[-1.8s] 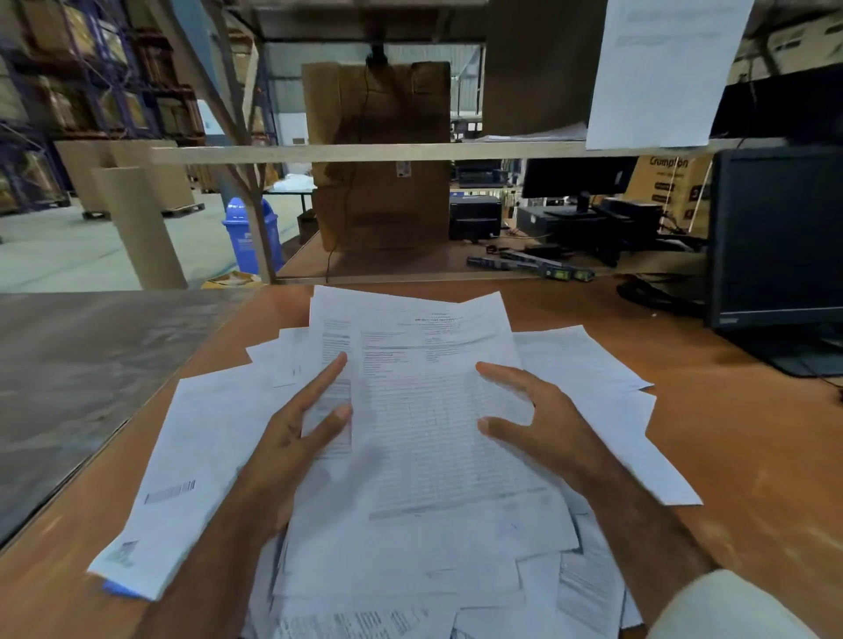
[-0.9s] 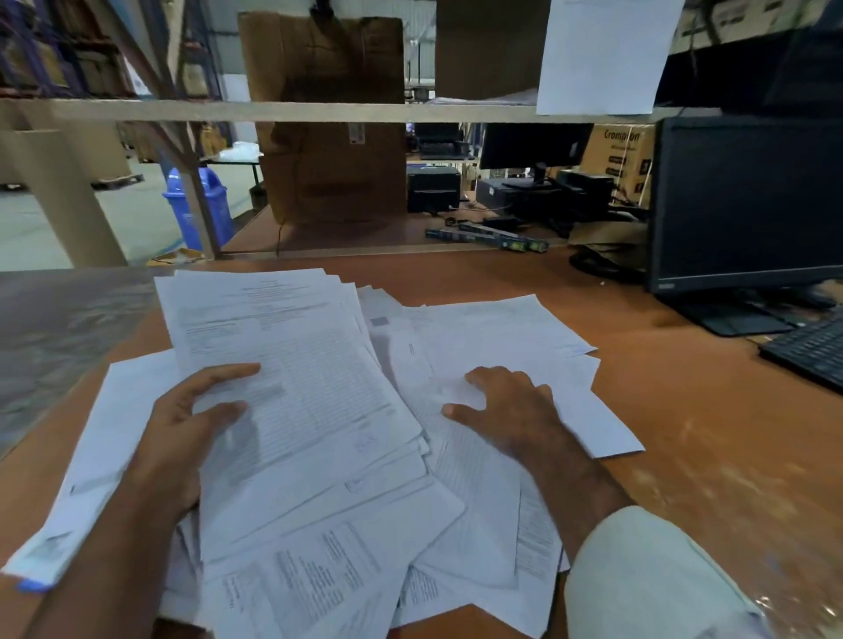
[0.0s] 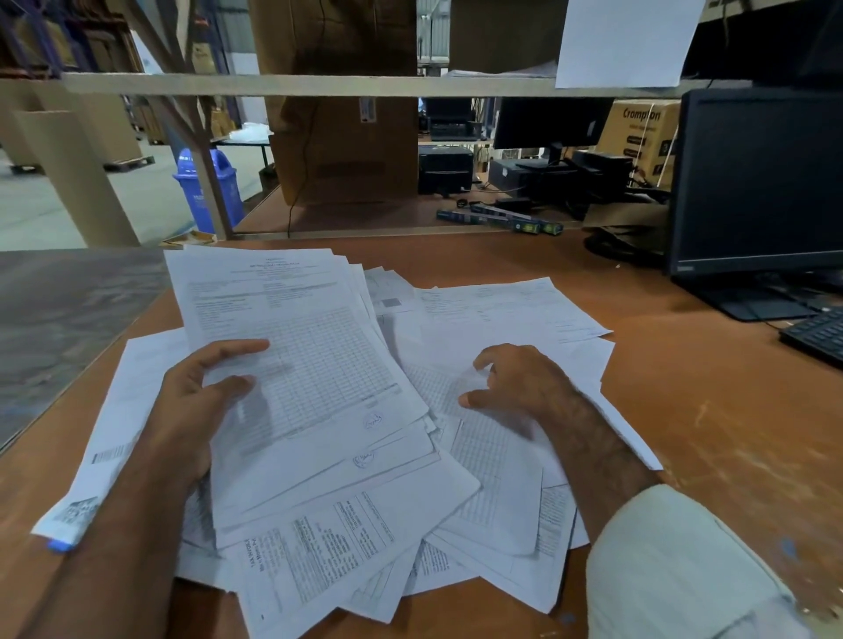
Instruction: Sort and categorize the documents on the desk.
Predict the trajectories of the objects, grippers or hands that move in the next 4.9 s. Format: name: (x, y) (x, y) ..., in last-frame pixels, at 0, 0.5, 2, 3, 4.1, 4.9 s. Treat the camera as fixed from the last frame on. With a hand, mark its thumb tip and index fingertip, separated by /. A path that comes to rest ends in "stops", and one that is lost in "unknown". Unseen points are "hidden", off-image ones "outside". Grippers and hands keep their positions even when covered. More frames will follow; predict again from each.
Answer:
stack of printed documents: (303, 402) (291, 397) (344, 417) (329, 405) (310, 399) (281, 389)
sheet with printed table: (477, 435) (470, 417) (374, 389) (325, 385) (303, 380) (274, 369)
invoice with QR code and barcode: hidden hidden hidden (489, 402) (476, 374) (463, 391)
left hand: (253, 379)/(262, 347) (242, 379)/(247, 346) (294, 333)/(272, 299) (272, 395)/(286, 358) (255, 378)/(262, 345) (229, 377)/(230, 339)
right hand: (454, 399)/(475, 370) (485, 366)/(481, 340) (411, 379)/(409, 330) (459, 385)/(493, 357) (520, 307)/(522, 330) (512, 373)/(515, 329)

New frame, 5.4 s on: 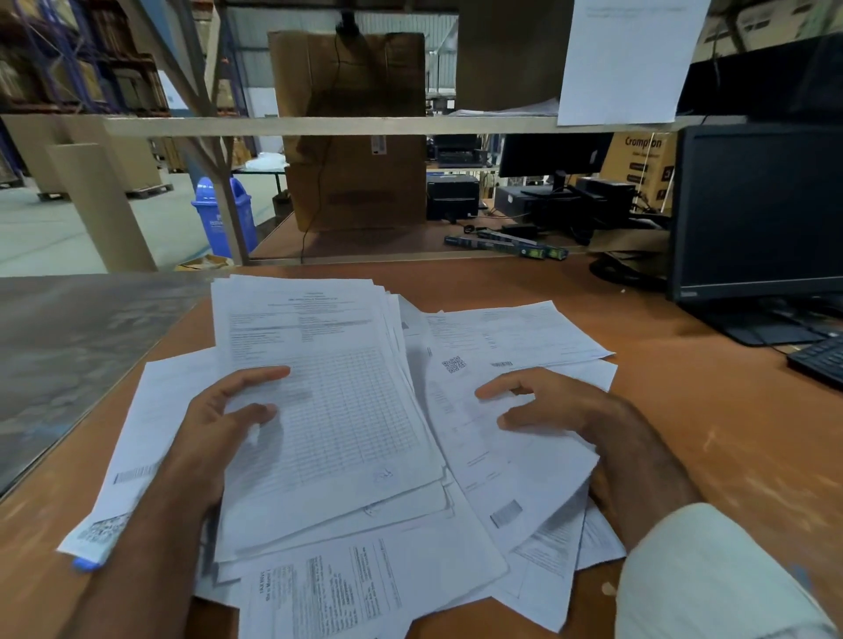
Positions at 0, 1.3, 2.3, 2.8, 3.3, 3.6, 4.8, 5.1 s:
stack of printed documents: (329, 422) (369, 456) (308, 368) (310, 404) (328, 422) (333, 418) (310, 430) (307, 424)
invoice with QR code and barcode: (501, 441) (382, 416) (303, 349) (306, 377) (324, 403) (333, 406) hidden hidden
form with square logo: hidden hidden hidden (481, 448) (510, 342) (478, 335) (305, 418) (301, 418)
left hand: (274, 410)/(284, 373) (327, 386)/(321, 336) (254, 393)/(261, 352) (257, 408)/(269, 375) (275, 413)/(283, 373) (286, 403)/(286, 358) (261, 405)/(282, 389) (252, 404)/(271, 388)
right hand: (498, 424)/(478, 395) (422, 409)/(425, 353) (399, 394)/(418, 330) (454, 456)/(456, 393) (556, 324)/(553, 291) (524, 350)/(527, 305) (465, 423)/(487, 384) (477, 403)/(507, 379)

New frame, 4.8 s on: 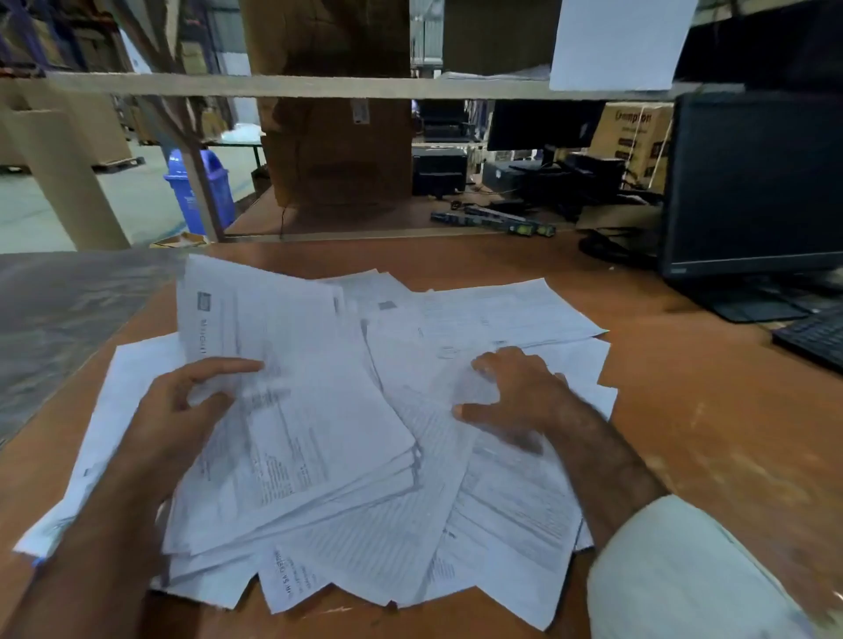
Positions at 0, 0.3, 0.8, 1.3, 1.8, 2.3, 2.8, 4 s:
stack of printed documents: (290, 415) (286, 409) (226, 377) (300, 407) (330, 426) (319, 436) (344, 436) (310, 414)
form with square logo: (283, 402) (279, 402) (225, 363) (292, 393) (322, 407) (289, 421) hidden hidden
sheet with printed table: (395, 501) (395, 501) (407, 455) (499, 414) (434, 370) (394, 389) (316, 422) (301, 407)
form with purple stamps: hidden hidden hidden hidden (499, 470) (499, 470) hidden (517, 348)
left hand: (236, 390)/(258, 372) (226, 389)/(245, 371) (165, 368)/(168, 337) (242, 388)/(252, 364) (283, 395)/(296, 361) (276, 362)/(272, 325) (293, 394)/(291, 337) (240, 399)/(264, 392)
right hand: (452, 404)/(474, 364) (464, 384)/(495, 358) (421, 416)/(403, 354) (523, 351)/(486, 350) (473, 388)/(474, 335) (467, 398)/(464, 337) (393, 429)/(386, 357) (535, 312)/(525, 272)

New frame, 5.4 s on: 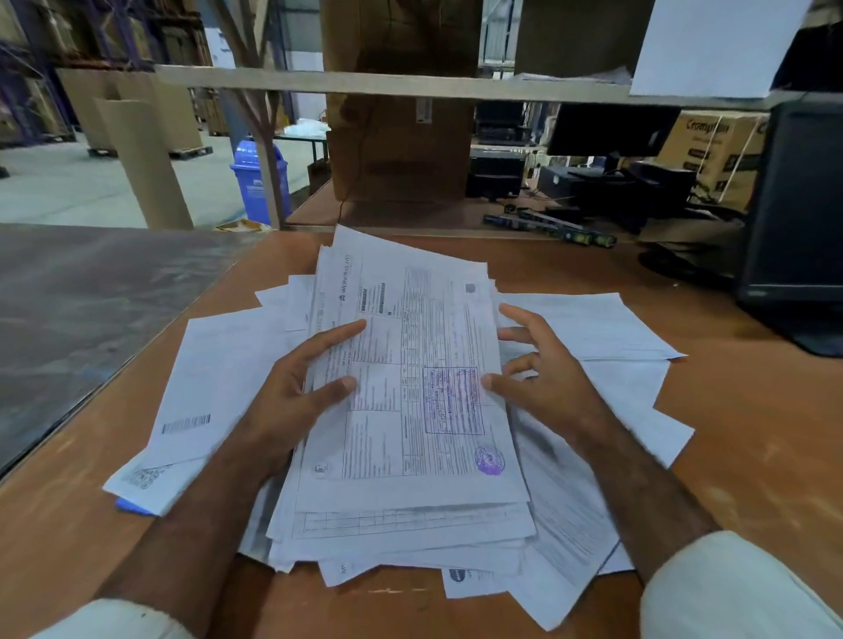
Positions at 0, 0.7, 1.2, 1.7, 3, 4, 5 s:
stack of printed documents: (402, 402) (327, 362) (350, 408) (357, 395) (391, 422) (354, 407) (351, 410)
form with purple stamps: (408, 375) (325, 323) (360, 376) (367, 364) hidden hidden hidden
sheet with printed table: (619, 441) (546, 434) (556, 484) (574, 450) (415, 398) (388, 387) (375, 394)
landscape invoice with barcode: (586, 327) (586, 327) (586, 327) (586, 327) (586, 327) (636, 374) (544, 407)
left hand: (357, 377)/(361, 329) (277, 358)/(285, 327) (301, 386)/(320, 365) (309, 382)/(325, 362) (348, 378)/(366, 346) (307, 389)/(329, 362) (306, 389)/(329, 366)
right hand: (480, 375)/(500, 310) (541, 389)/(557, 353) (513, 404)/(549, 384) (546, 419)/(508, 389) (430, 400)/(446, 332) (552, 395)/(521, 383) (568, 393)/(594, 369)

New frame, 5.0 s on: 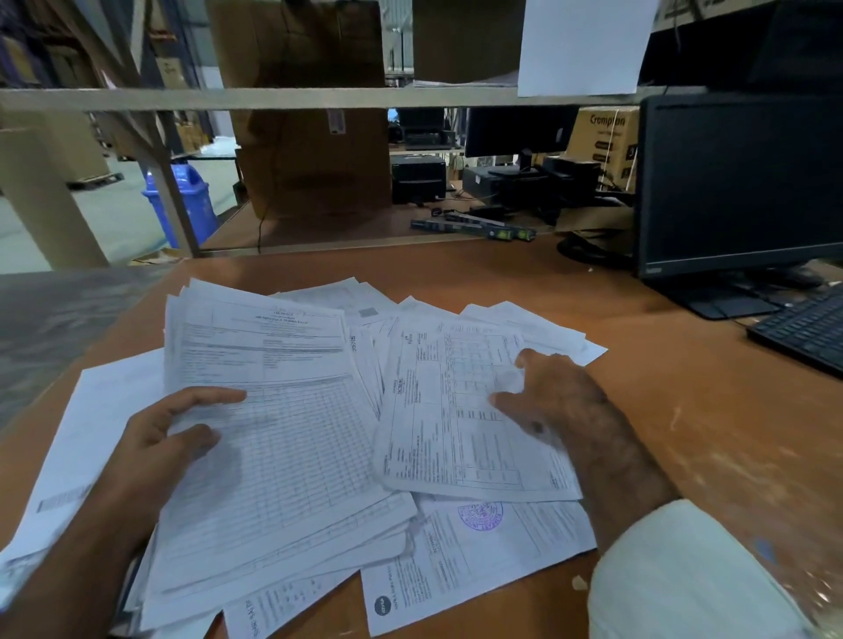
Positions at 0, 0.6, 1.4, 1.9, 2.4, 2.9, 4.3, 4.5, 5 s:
stack of printed documents: (270, 448) (291, 465) (300, 457) (255, 446) (271, 453) (272, 449) (302, 464) (276, 446) (278, 464)
landscape invoice with barcode: (468, 411) (448, 345) (303, 437) (251, 419) (265, 433) (269, 436) hidden hidden hidden
form with square logo: hidden hidden (432, 358) (439, 382) (441, 383) (460, 411) (303, 437) (277, 425) (278, 444)
invoice with QR code: hidden hidden hidden hidden hidden hidden (489, 372) (477, 380) (474, 415)
printed text sheets: hidden hidden hidden (551, 335) (551, 335) (551, 335) (551, 335) (551, 335) (597, 365)
left hand: (215, 434)/(238, 404) (233, 437)/(254, 389) (242, 437)/(269, 405) (187, 429)/(206, 395) (210, 438)/(233, 410) (211, 434)/(235, 407) (241, 439)/(272, 402) (209, 431)/(236, 397) (212, 443)/(241, 419)
right hand: (493, 392)/(516, 364) (499, 326)/(489, 282) (381, 378)/(391, 348) (437, 395)/(478, 362) (483, 358)/(480, 365) (475, 383)/(472, 353) (379, 398)/(395, 351) (426, 396)/(440, 382) (432, 398)/(464, 380)

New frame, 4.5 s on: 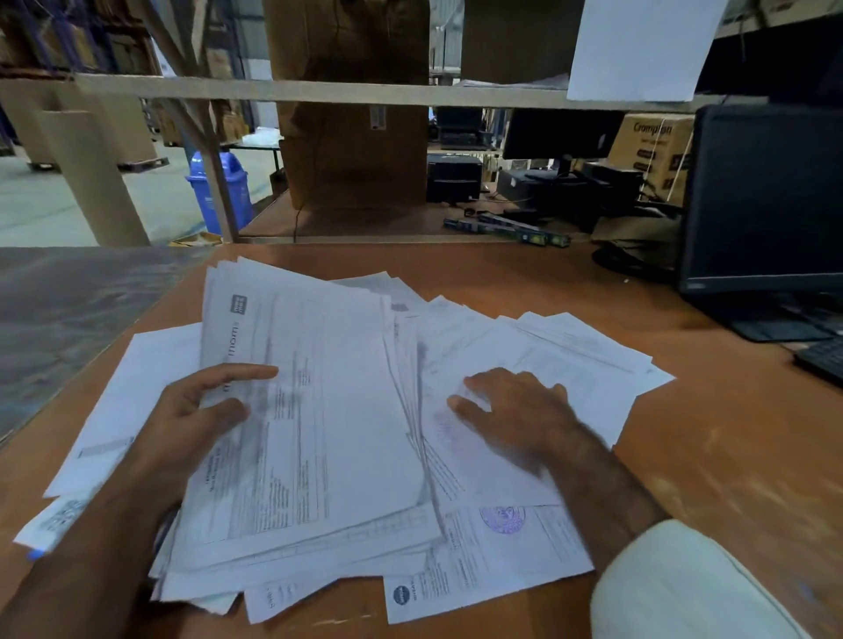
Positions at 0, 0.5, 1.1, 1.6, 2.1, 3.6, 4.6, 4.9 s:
stack of printed documents: (306, 428) (306, 447) (276, 430) (284, 437) (310, 456) (326, 493) (301, 448) (300, 453)
form with square logo: (310, 408) (308, 427) (278, 404) (285, 417) (308, 436) hidden hidden hidden
invoice with QR code: (507, 382) (501, 417) (473, 404) (486, 419) (498, 429) (382, 432) (290, 432) (296, 438)
sheet with printed table: hidden hidden hidden (542, 516) (542, 516) hidden (548, 460) (522, 459)
printed text sheets: (593, 345) (632, 377) (675, 438) (698, 456) (698, 456) (698, 456) hidden hidden
left hand: (244, 408)/(272, 378) (246, 420)/(275, 400) (216, 407)/(241, 377) (228, 414)/(251, 387) (246, 425)/(273, 409) (216, 383)/(244, 341) (230, 434)/(261, 404) (231, 437)/(263, 408)
right hand: (454, 393)/(467, 381) (459, 396)/(491, 381) (467, 389)/(507, 378) (497, 403)/(540, 368) (508, 416)/(532, 361) (413, 431)/(421, 369) (503, 460)/(518, 421) (525, 455)/(533, 417)

